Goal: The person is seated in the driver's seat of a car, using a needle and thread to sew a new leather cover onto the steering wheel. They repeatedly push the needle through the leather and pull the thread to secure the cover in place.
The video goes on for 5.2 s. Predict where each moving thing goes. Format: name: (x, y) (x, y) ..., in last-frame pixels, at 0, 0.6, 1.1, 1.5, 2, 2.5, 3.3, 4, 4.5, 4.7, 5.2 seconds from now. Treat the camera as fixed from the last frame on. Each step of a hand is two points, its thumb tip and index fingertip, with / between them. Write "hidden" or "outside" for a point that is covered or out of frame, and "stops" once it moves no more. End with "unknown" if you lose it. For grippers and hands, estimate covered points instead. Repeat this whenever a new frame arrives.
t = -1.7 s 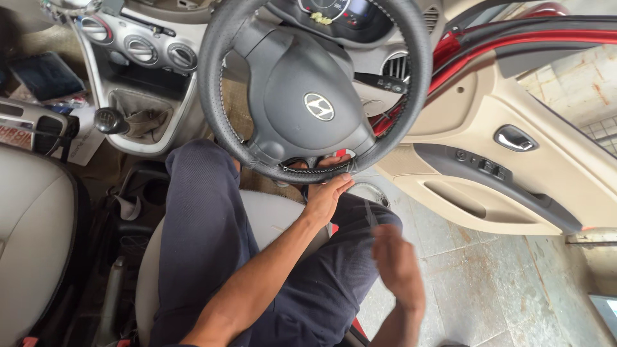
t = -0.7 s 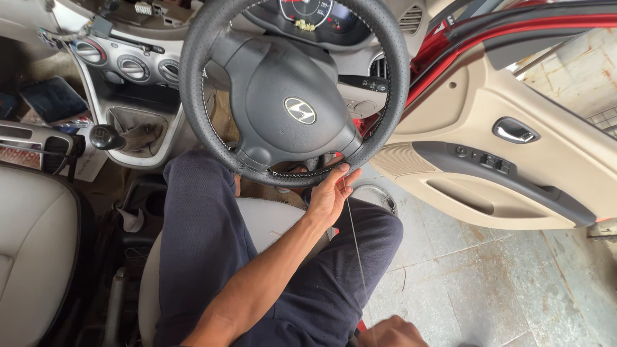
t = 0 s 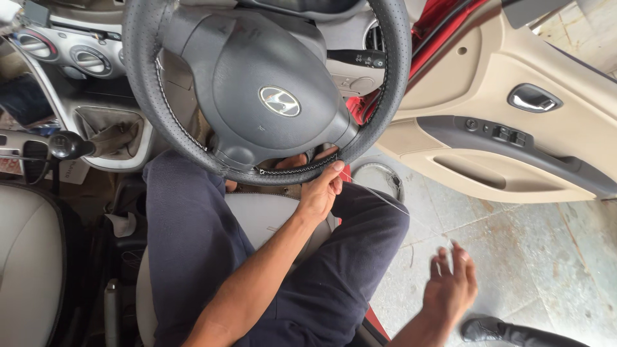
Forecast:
sewing needle: hidden hidden (403, 240) (417, 258) hidden hidden (406, 208) (352, 176) (350, 172) (348, 169) (349, 188)
white thread: (378, 195) (367, 203) (377, 215) (376, 218) (339, 238) (331, 239) (346, 221) (331, 206) (332, 203) (329, 199) (336, 202)
left hand: (338, 165)/(338, 149) (340, 167)/(336, 152) (343, 174)/(341, 159) (342, 175)/(340, 160) (342, 172)/(342, 156) (343, 173)/(346, 160) (343, 175)/(344, 162) (352, 192)/(360, 182) (362, 208)/(365, 188) (358, 200)/(363, 186) (357, 221)/(374, 211)
right hand: (461, 252)/(453, 247) (429, 242)/(429, 233) (406, 249)/(409, 243) (439, 256)/(438, 253) (413, 314)/(405, 316) (395, 317)/(377, 327) (393, 214)/(390, 210) (352, 185)/(360, 180) (353, 180)/(359, 174) (350, 178)/(359, 171) (353, 183)/(353, 182)

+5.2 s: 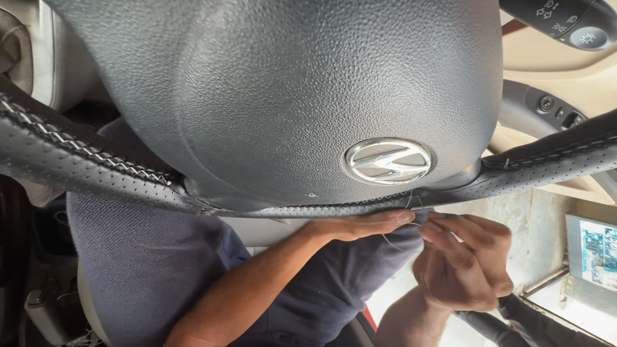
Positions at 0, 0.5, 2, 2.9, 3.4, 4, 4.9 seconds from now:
sewing needle: (416, 224) hidden (408, 202) (413, 179) (417, 185) (434, 199) outside
white thread: (391, 241) (395, 234) (419, 221) (418, 199) (421, 199) (435, 220) (414, 304)
left hand: (376, 204)/(405, 204) (376, 206)/(403, 204) (391, 209)/(384, 212) (390, 190)/(393, 189) (388, 193)/(414, 192) (415, 205)/(433, 206) outside
right hand: (423, 215)/(429, 221) (411, 211)/(417, 216) (398, 142)/(393, 141) (355, 128)/(345, 138) (313, 135)/(303, 143) (314, 131)/(308, 141) (431, 228)/(428, 216)

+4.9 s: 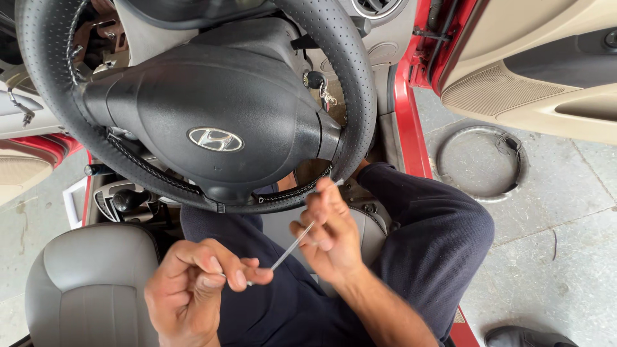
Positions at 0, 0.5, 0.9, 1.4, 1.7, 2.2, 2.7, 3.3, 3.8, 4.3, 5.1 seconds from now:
sewing needle: (234, 279) hidden hidden hidden (343, 187) (333, 177) (332, 175) hidden hidden (314, 173) (320, 169)
white thread: (293, 246) (289, 245) (310, 191) (321, 223) (325, 207) (323, 190) (322, 185) (316, 181) (309, 176) (322, 186) (329, 189)
left hand: (215, 272)/(218, 267) (259, 296)/(253, 283) (324, 258)/(300, 237) (307, 193)/(304, 193) (314, 192)/(302, 172) (313, 183)/(295, 199) (315, 184)/(296, 205) (297, 183)/(282, 190) (290, 183)/(286, 176) (300, 180)/(300, 172) (310, 188)/(309, 174)
right hand: (326, 196)/(318, 187) (318, 211)/(313, 207) (336, 263)/(323, 237) (341, 224)/(353, 223) (347, 197)/(356, 201) (339, 180)/(342, 184) (336, 178)/(338, 181) (339, 183)/(343, 174) (334, 170)/(349, 167) (337, 142)/(323, 154) (310, 167)/(311, 174)

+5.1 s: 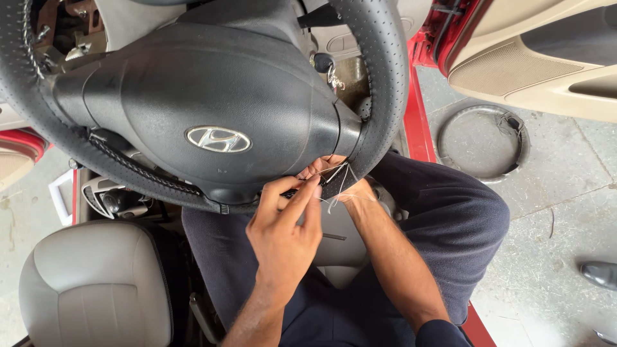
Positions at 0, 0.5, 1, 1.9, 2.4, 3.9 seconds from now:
white thread: (339, 191) (344, 194) (286, 201) (279, 240) (283, 224) (293, 239)
thin metal cutter blade: (334, 236) (334, 236) (334, 236) (326, 236) (323, 236) (350, 179)
left hand: (318, 189)/(317, 175) (328, 187)/(326, 178) (233, 231)/(222, 225) (191, 308)/(180, 287) (209, 264)/(205, 255) (235, 305)/(235, 294)
right hand: (315, 159)/(317, 166) (314, 162)/(318, 171) (427, 148)/(414, 160) (329, 227)/(322, 216) (332, 229)/(333, 223) (360, 188)/(368, 193)

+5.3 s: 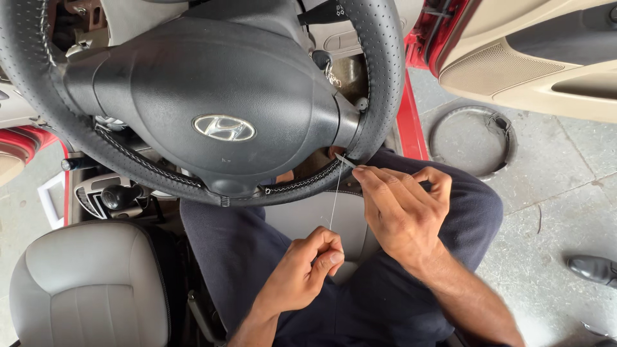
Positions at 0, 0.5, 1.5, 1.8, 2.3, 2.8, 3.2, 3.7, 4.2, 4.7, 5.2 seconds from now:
sewing needle: hidden hidden hidden hidden hidden hidden (266, 260) (257, 241) (247, 239) (238, 244) (250, 255)
white thread: (335, 200) (336, 197) (309, 212) (284, 241) (277, 250) (272, 255) (269, 259) (265, 246) (254, 243) (269, 252) (251, 247)
thin metal cutter blade: (349, 163) (347, 164) (340, 166) (336, 167) (336, 166) (331, 230) (299, 232) (306, 235) stops
left hand: (341, 249)/(335, 253) (340, 248)/(334, 253) (291, 278)/(290, 280) (261, 306)/(262, 297) (339, 304)/(336, 298) (264, 256)/(259, 252) (262, 251)/(257, 247) (251, 235)/(250, 232) (242, 236)/(244, 232) (234, 242)/(233, 236) (238, 254)/(237, 246)
right hand: (367, 171)/(362, 169) (364, 180)/(355, 166) (353, 178)/(345, 169) (349, 175)/(352, 174) (349, 178)/(357, 175) (347, 232)/(343, 224) (305, 235)/(304, 214) (280, 205)/(288, 179) (276, 202)/(284, 182) (288, 266)/(290, 268) (395, 248)/(380, 235)

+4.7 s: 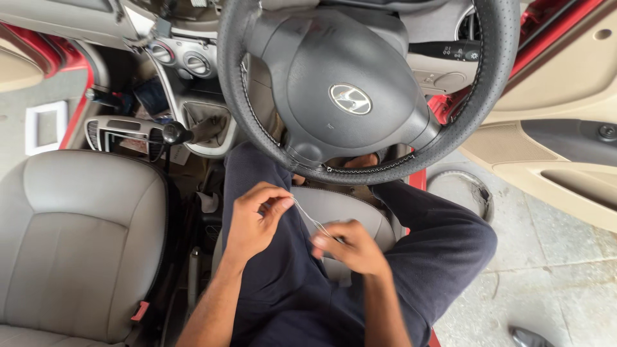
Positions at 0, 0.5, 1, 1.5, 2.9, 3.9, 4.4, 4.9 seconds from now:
sewing needle: (294, 200) (306, 212) (318, 223) hidden (263, 214) (247, 204) hidden hidden
white thread: (310, 220) (303, 208) (343, 257) hidden hidden hidden hidden hidden
left hand: (290, 198)/(289, 193) (292, 208)/(293, 202) (311, 222)/(312, 214) (229, 178)/(221, 172) (246, 201)/(237, 198) (237, 208)/(229, 198) (233, 117)/(201, 99) (259, 82)/(259, 84)
right hand: (319, 239)/(317, 243) (426, 244)/(413, 232) (341, 250)/(339, 249) (588, 285)/(565, 270) (271, 222)/(274, 219) (293, 207)/(296, 202) (435, 178)/(427, 167) (418, 178)/(391, 178)

